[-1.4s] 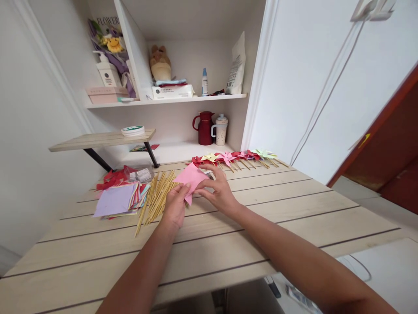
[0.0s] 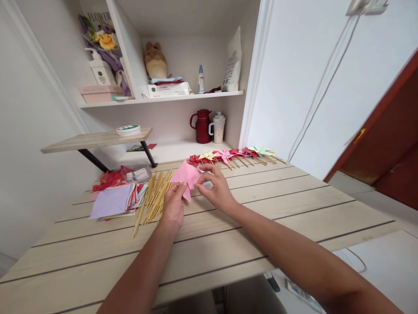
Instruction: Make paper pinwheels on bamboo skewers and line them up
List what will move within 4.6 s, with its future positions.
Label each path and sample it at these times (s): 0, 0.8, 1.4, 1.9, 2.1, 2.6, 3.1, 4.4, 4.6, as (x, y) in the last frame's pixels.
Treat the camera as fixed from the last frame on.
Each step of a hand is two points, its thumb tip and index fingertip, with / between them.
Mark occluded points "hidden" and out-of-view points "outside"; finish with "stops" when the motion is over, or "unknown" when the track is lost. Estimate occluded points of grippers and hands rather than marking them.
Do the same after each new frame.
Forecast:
pink paper pinwheel sheet: (187, 177) (188, 176) (194, 178) (203, 183) (203, 183) (208, 168) (197, 178) (184, 178) (172, 177)
left hand: (188, 183)/(187, 185) (192, 183)/(190, 186) (194, 185)/(194, 189) (201, 189)/(200, 192) (201, 189)/(200, 192) (183, 179)/(182, 174) (199, 183)/(202, 179) (182, 180)/(179, 178) (170, 178)/(166, 176)
right hand: (197, 184)/(199, 187) (198, 184)/(201, 187) (200, 178)/(204, 162) (203, 189)/(201, 182) (202, 189)/(202, 185) (206, 170)/(207, 169) (195, 181)/(197, 179) (203, 172)/(201, 173) (200, 180)/(204, 169)

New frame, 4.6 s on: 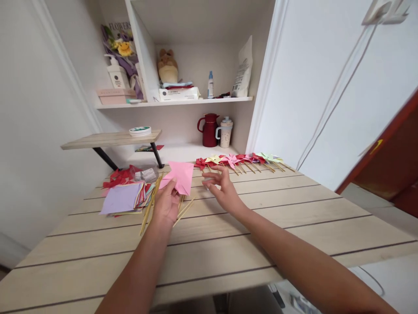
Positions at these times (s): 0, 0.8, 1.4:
pink paper pinwheel sheet: (180, 178) (192, 180) (192, 179)
left hand: (178, 179)/(174, 177) (192, 183)/(191, 182) (192, 182)/(191, 183)
right hand: (207, 183)/(211, 172) (199, 191)/(198, 194) (199, 189)/(199, 191)

